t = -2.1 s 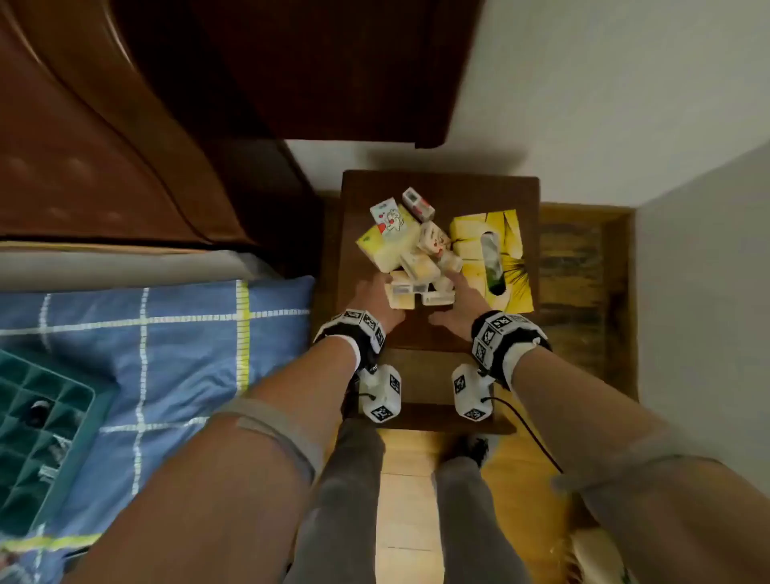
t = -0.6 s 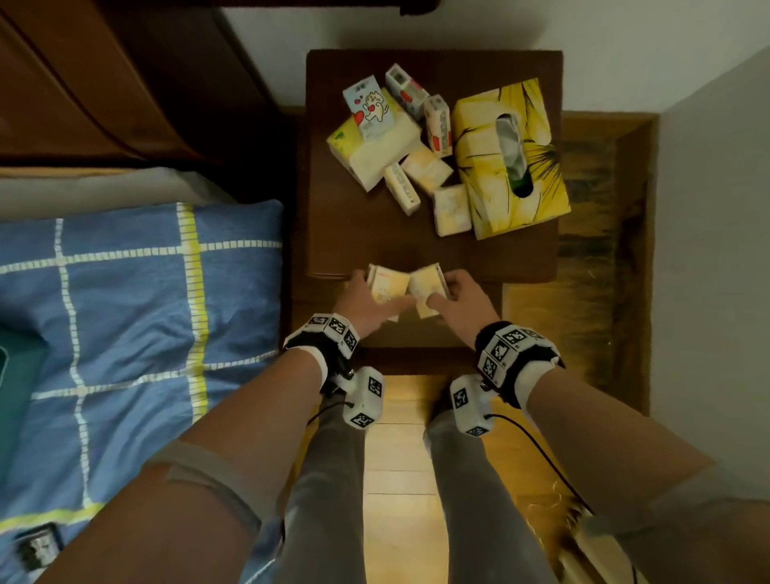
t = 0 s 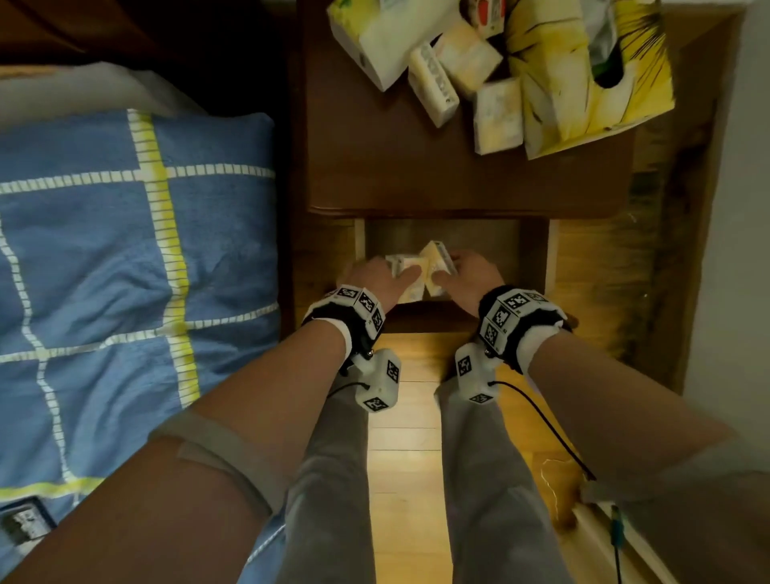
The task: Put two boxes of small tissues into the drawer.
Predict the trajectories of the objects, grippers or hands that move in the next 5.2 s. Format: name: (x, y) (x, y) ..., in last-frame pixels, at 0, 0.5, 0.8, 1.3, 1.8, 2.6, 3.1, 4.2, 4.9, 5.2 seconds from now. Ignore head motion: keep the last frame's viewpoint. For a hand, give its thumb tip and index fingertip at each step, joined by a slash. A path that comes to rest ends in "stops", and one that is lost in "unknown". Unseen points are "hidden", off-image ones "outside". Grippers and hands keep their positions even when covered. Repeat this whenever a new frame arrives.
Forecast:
small pale yellow tissue pack: (437, 266) (429, 262) (394, 252) (383, 287) stops
small pale yellow tissue pack: (433, 84) (433, 84) (433, 84) (433, 84) (433, 84) (433, 84) (404, 131) (378, 206) (414, 288) (426, 289)
small pale yellow tissue pack: (467, 55) (467, 55) (467, 55) (467, 55) (467, 55) (467, 55) (467, 55) (409, 204) (417, 284) (424, 281)
left hand: (417, 265)/(388, 277) (356, 265)/(344, 251) (370, 260)/(362, 241) (362, 261)/(355, 246) (363, 264)/(356, 248) (370, 108)/(357, 80) (408, 113)/(370, 99) (382, 239)/(385, 229) (363, 266)/(351, 250) (356, 262)/(340, 242)
right hand: (435, 274)/(443, 261) (436, 271)/(446, 248) (395, 256)/(413, 234) (388, 283)/(386, 260) (426, 278)/(416, 263) (436, 93)/(472, 20) (443, 147)/(461, 73) (400, 205)/(416, 177) (413, 283)/(422, 261) (430, 280)/(425, 258)

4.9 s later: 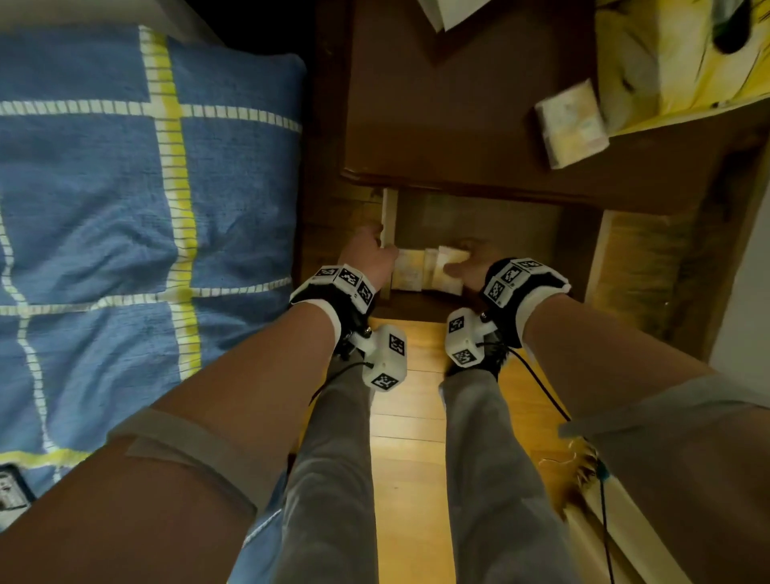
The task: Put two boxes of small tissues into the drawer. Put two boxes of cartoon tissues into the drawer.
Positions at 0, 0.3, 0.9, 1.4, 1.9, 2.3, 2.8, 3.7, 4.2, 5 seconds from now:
small pale yellow tissue pack: (450, 270) (459, 267) (448, 229) (418, 216) (412, 226) stops
light blue cartoon tissue pack: outside outside outside outside outside outside outside outside outside (405, 181)
grey-blue cartoon tissue pack: outside outside outside outside outside outside outside outside outside (476, 183)
pink cartoon tissue pack: outside outside outside outside outside outside outside (550, 10) (533, 48) (442, 286)
left hand: (392, 244)/(379, 226) (385, 239)/(368, 216) (391, 227)/(384, 214) (392, 241)/(381, 209) (390, 240)/(382, 210) (391, 238)/(381, 215) (355, 132)/(374, 123) outside outside (459, 178)/(389, 156)
right hand: (443, 269)/(452, 246) (462, 267)/(457, 242) (452, 230)/(464, 223) (450, 229)/(446, 217) (459, 233)/(455, 218) (459, 257)/(455, 227) (482, 150)/(469, 151) outside outside (493, 196)/(499, 171)

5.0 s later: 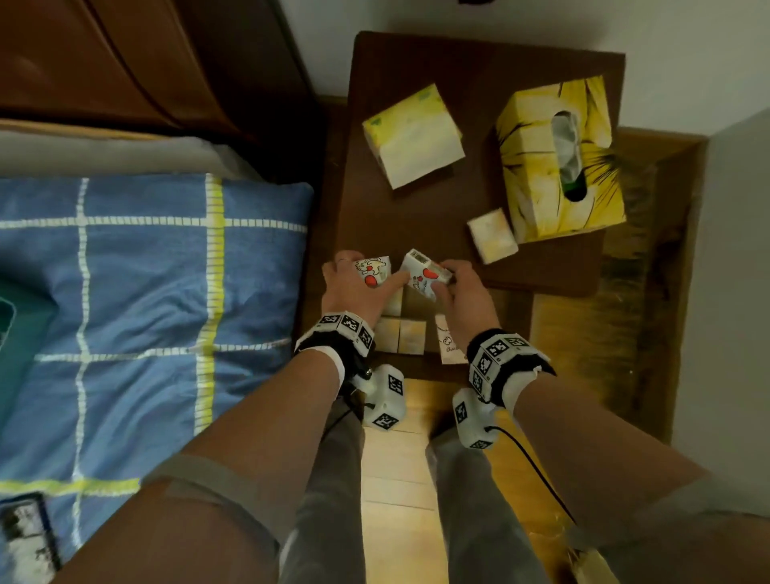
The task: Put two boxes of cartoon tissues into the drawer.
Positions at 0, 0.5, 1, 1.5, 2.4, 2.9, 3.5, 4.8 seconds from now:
light blue cartoon tissue pack: (373, 272) (345, 303) (338, 308) (352, 305) (370, 303) (369, 311) (429, 301) (412, 293)
grey-blue cartoon tissue pack: (425, 273) (400, 308) (387, 299) stops
pink cartoon tissue pack: (449, 340) (449, 340) (449, 340) (449, 340) (425, 302) (410, 298) (411, 298) hidden
left hand: (408, 272)/(363, 255) (361, 307)/(345, 293) (347, 312)/(338, 295) (363, 318)/(346, 294) (373, 306)/(358, 293) (371, 310)/(357, 299) (379, 296)/(379, 297) (362, 300)/(362, 293)
right hand: (436, 283)/(441, 266) (419, 310)/(424, 306) (397, 300)/(407, 318) (403, 296)/(407, 311) (438, 301)/(444, 295) (415, 316)/(418, 308) (429, 305)/(433, 301) (424, 315)/(427, 321)

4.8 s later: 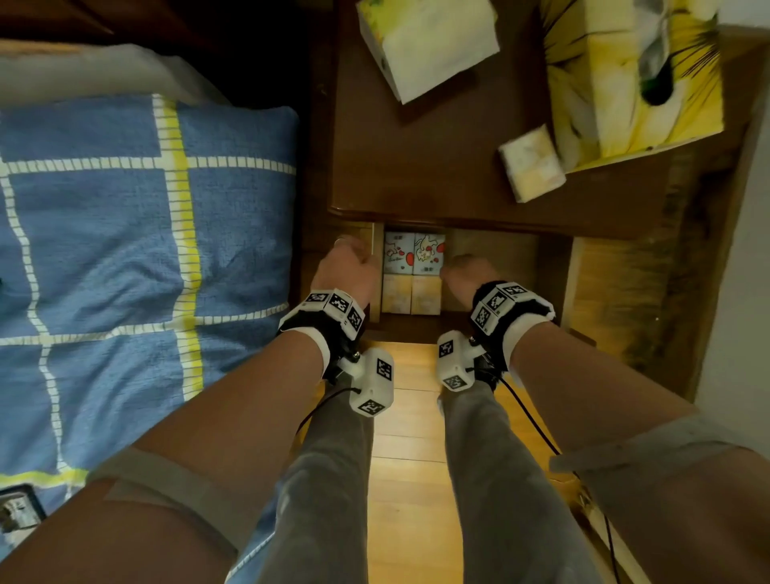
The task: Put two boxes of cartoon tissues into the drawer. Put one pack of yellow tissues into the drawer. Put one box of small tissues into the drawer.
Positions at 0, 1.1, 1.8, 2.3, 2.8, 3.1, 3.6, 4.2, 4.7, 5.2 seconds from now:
small pale yellow tissue pack: (532, 164) (532, 164) (532, 164) (532, 164) (532, 164) (532, 164) (517, 153) (413, 240) (404, 241) (404, 243)
yellow and white soft tissue pack: (427, 42) (421, 63) (438, 272) (412, 279) (411, 285) stops
left hand: (369, 255)/(368, 246) (373, 70)/(376, 103) (351, 240)/(325, 202) (349, 290)/(335, 267) (357, 263)/(350, 246) (367, 237)/(371, 239) (384, 210)/(396, 163) (330, 238)/(308, 194) (321, 269)/(327, 243) (334, 252)/(347, 230)
right hand: (443, 269)/(445, 276) (429, 66)/(496, 45) (441, 294)/(463, 281) (395, 303)/(440, 290) (413, 292)/(439, 266) (442, 260)/(440, 258) (512, 195)/(511, 147) (409, 259)/(415, 224) (417, 246)/(412, 232) (413, 260)/(417, 236)

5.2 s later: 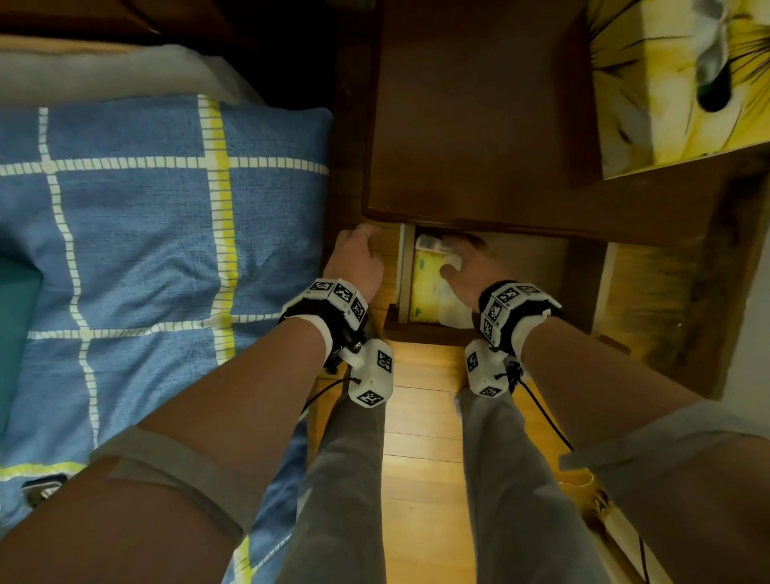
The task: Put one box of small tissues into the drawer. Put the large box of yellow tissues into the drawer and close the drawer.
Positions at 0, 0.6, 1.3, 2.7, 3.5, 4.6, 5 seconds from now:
large yellow floral tissue box: (686, 75) (686, 75) (689, 51) (576, 305) (543, 278) (549, 272) (549, 272)
left hand: (368, 253)/(380, 231) (383, 254)/(391, 240) (595, 164)/(566, 139) (576, 333)/(534, 354) (541, 312)/(517, 301) (503, 306)/(490, 285) (426, 312)/(392, 262)
right hand: (444, 262)/(448, 238) (452, 268)/(468, 231) (764, 110)/outside (635, 334)/(591, 335) (596, 307)/(590, 295) (587, 336)/(579, 350) (522, 332)/(511, 334)

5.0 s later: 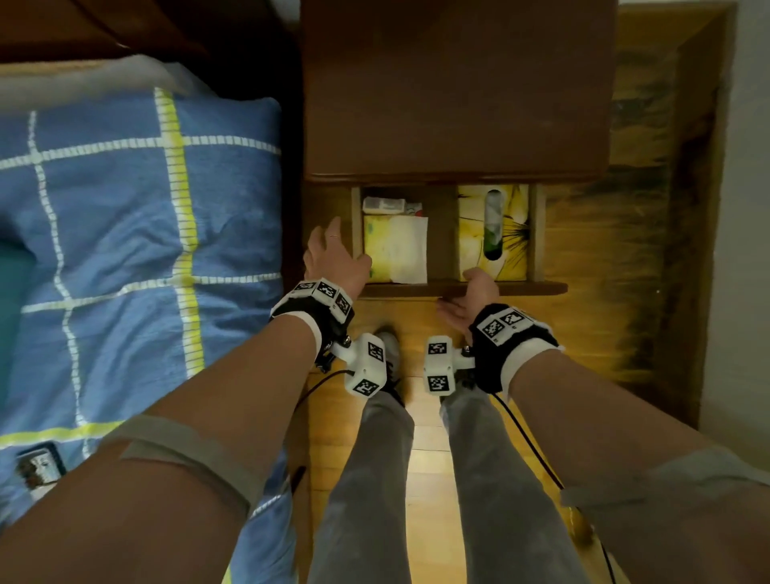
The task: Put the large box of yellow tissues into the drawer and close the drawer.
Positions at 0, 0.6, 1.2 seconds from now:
wooden nightstand drawer: (448, 241) (443, 227) (448, 183)
left hand: (364, 259)/(333, 219) (370, 221)/(343, 163) (361, 208)/(343, 149)
right hand: (461, 275)/(454, 282) (449, 268)/(450, 272) (449, 203)/(459, 194)

